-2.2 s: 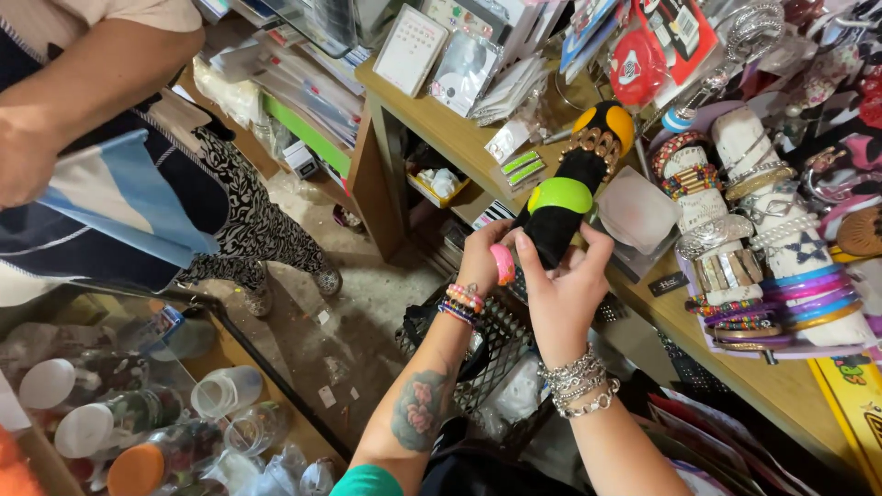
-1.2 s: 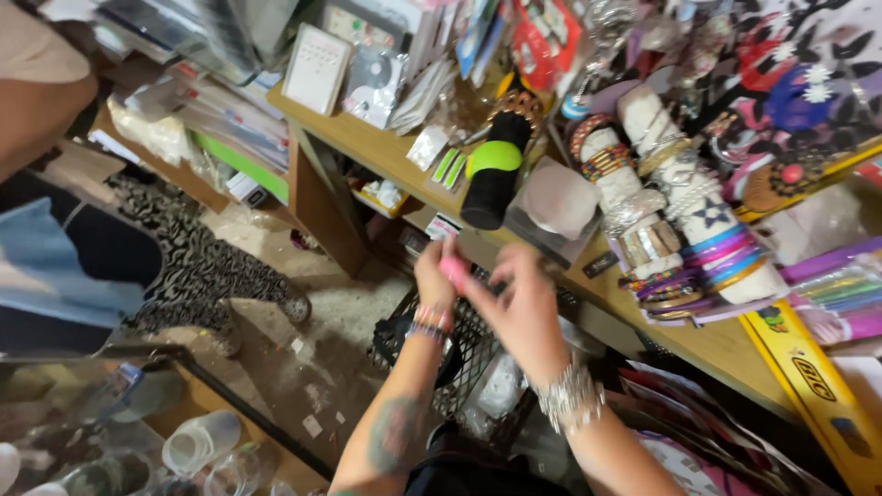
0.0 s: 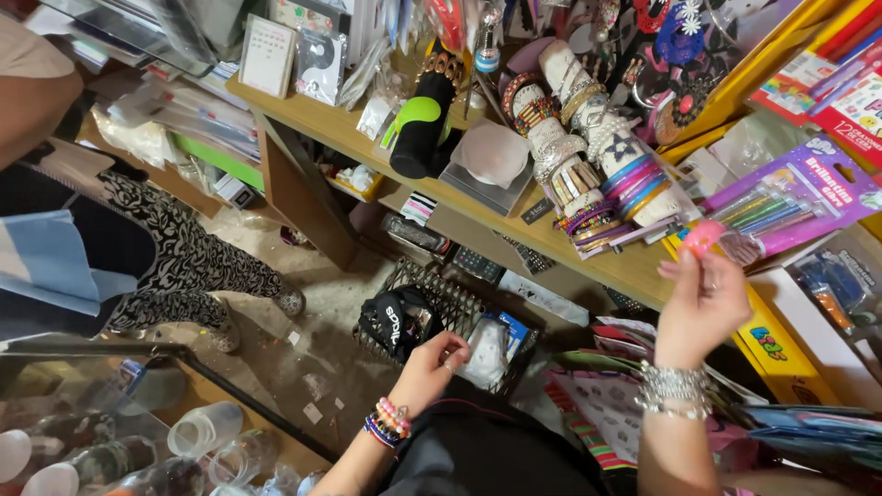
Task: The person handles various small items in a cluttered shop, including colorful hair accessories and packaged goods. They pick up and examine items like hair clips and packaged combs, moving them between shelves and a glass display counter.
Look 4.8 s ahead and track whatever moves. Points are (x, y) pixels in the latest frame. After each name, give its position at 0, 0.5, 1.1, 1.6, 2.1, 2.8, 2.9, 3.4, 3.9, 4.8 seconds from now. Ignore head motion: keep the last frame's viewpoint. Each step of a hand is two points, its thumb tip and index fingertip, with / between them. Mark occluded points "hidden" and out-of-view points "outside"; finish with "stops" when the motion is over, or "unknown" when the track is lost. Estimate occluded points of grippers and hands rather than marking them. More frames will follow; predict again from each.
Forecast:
pink bracelet: (704, 237) (676, 233) (641, 175) (498, 137) (502, 144) hidden hidden hidden hidden hidden
left hand: (463, 354)/(467, 354) (458, 377)/(459, 377) (447, 334)/(448, 336) (448, 358)/(444, 361) (480, 439)/(498, 433) (504, 415)/(510, 400) (523, 425)/(533, 405) (560, 469)/(554, 446) (536, 463)/(525, 450) outside/(585, 494)
right hand: (688, 251)/(692, 253) (683, 230)/(680, 244) (619, 198)/(628, 192) (484, 142)/(490, 138) (538, 416)/(534, 390) outside outside outside outside outside

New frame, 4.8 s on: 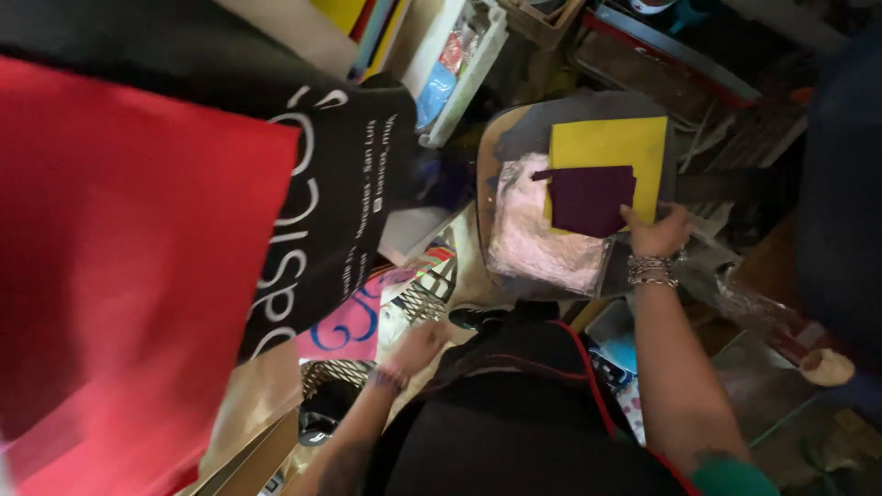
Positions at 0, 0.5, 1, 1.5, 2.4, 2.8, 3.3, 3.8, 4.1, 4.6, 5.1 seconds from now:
dark purple fabric piece: (590, 200) (584, 202) (592, 205) (588, 205) hidden hidden hidden hidden hidden (572, 208) (572, 208)
yellow fabric square: (609, 160) (610, 159) (611, 162) (610, 165) (584, 169) stops
stack of clear plastic bags: (537, 241) (543, 240) (518, 220) (492, 171) (599, 175) (603, 176) (591, 186) (613, 194) (605, 197) (486, 372) outside
single clear plastic bag: hidden (601, 239) (601, 239) (601, 239) (576, 253) hidden hidden hidden hidden hidden hidden
left hand: (448, 332)/(445, 325) (534, 231)/(516, 229) (499, 228)/(485, 221) (458, 208)/(461, 206) (497, 205)/(486, 203) (496, 194)/(506, 203) (553, 174)/(528, 167) (565, 206)/(559, 179) (558, 214)/(544, 187) (439, 385)/(416, 356) outside/(287, 490)
right hand: (620, 205)/(666, 205) (602, 206)/(647, 204) (614, 210)/(632, 208) (615, 211)/(639, 216) (570, 303)/(566, 304) (576, 247)/(583, 237) (646, 194)/(674, 186) (646, 196)/(645, 194) (611, 230)/(621, 217) (510, 339)/(497, 324) outside/(338, 489)

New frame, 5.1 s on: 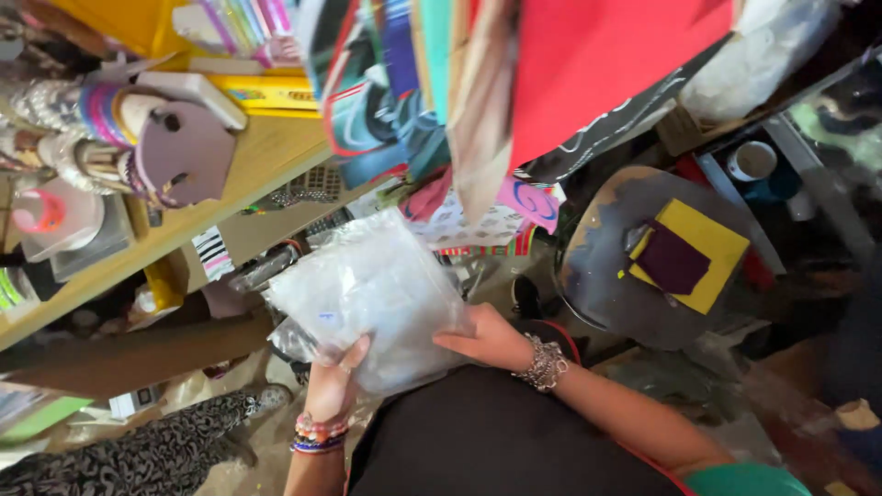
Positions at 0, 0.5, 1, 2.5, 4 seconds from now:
stack of clear plastic bags: (369, 300) (285, 317) (326, 294) (284, 321) (177, 394)
clear packet of black combs: hidden hidden hidden (511, 295) (270, 435)
left hand: (369, 342)/(369, 324) (298, 357)/(312, 369) (325, 344)/(330, 333) (302, 366)/(300, 372) (264, 451)/(241, 447)
right hand: (438, 344)/(439, 336) (622, 308)/(616, 305) (664, 307)/(655, 303) (539, 289)/(534, 286) (250, 378)/(258, 380)

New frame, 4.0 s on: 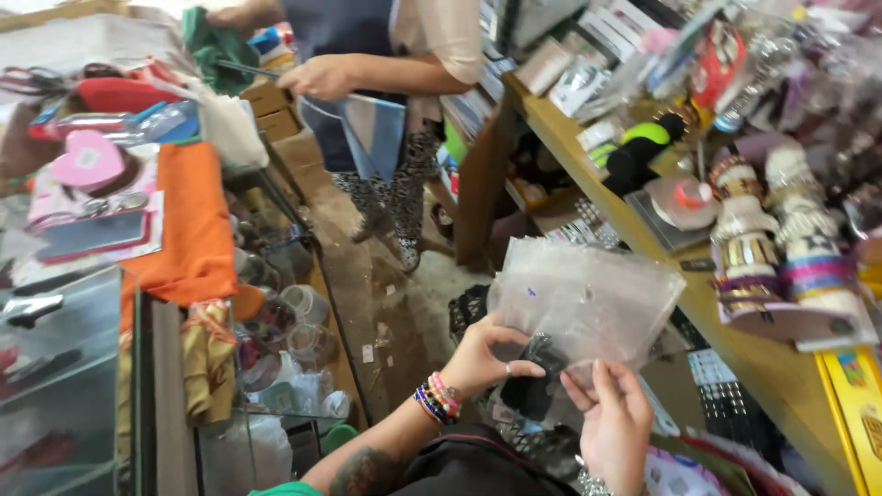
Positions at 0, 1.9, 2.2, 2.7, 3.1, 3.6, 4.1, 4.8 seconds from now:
clear packet of black combs: (544, 375) (619, 383) (583, 370) (494, 249) (404, 219) (276, 238) (234, 325) (245, 350)
left hand: (538, 374)/(530, 346) (593, 378)/(595, 369) (558, 388)/(552, 378) (448, 264)/(462, 253) (375, 259)/(375, 263) (254, 267)/(247, 259) (174, 330)/(175, 319) (145, 365)/(196, 379)

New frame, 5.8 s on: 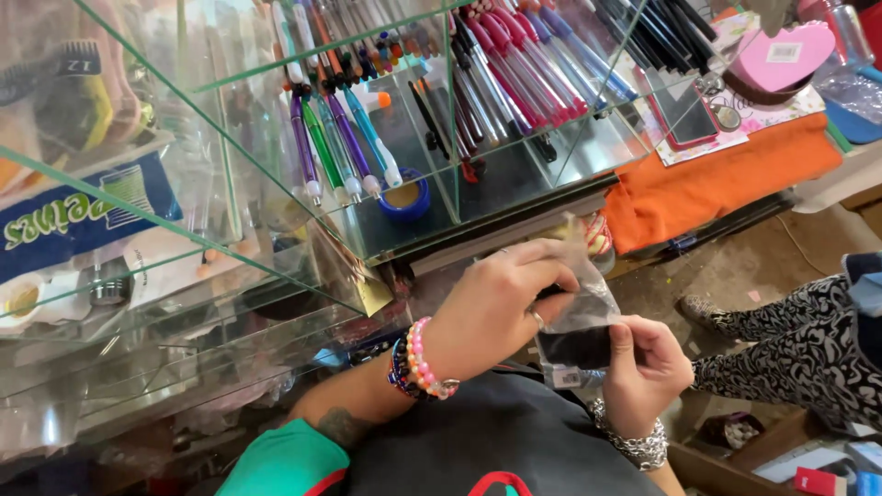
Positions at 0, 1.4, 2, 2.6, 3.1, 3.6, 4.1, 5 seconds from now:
clear packet of black combs: (576, 314) (590, 323) (624, 358) (591, 347) (590, 330) (593, 312) (580, 309) (588, 309)
left hand: (566, 302)/(567, 294) (566, 353)/(600, 298) (597, 333)/(585, 342) (566, 328)/(567, 314) (567, 318)/(579, 312) (590, 263)/(602, 252) (560, 250)/(603, 247) (574, 270)/(633, 248)
right hand: (620, 321)/(619, 324) (603, 337)/(616, 318) (588, 323)/(596, 309) (570, 329)/(574, 317) (580, 337)/(579, 323) (557, 351)/(570, 351) (557, 351)/(570, 350) (564, 345)/(572, 338)

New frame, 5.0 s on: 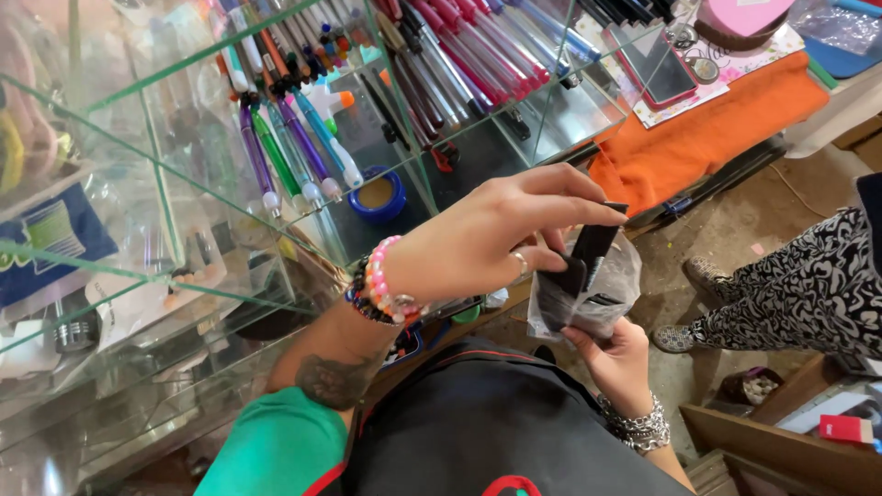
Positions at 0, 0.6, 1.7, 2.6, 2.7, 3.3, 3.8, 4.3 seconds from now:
clear packet of black combs: (586, 292) (597, 290) (605, 282) (641, 276) (640, 287) (598, 334) (584, 372) (588, 369)
left hand: (563, 257)/(620, 227) (567, 247)/(617, 206) (622, 238)/(606, 235) (656, 240)/(646, 201) (657, 265)/(632, 187) (613, 279)/(617, 271) (582, 317)/(604, 312) (593, 313)/(585, 330)
right hand: (568, 330)/(576, 322) (576, 328)/(584, 320) (583, 323)/(598, 325) (606, 315)/(618, 297) (603, 325)/(622, 314) (634, 280)/(629, 271) (633, 329)/(623, 329) (660, 362)/(630, 363)

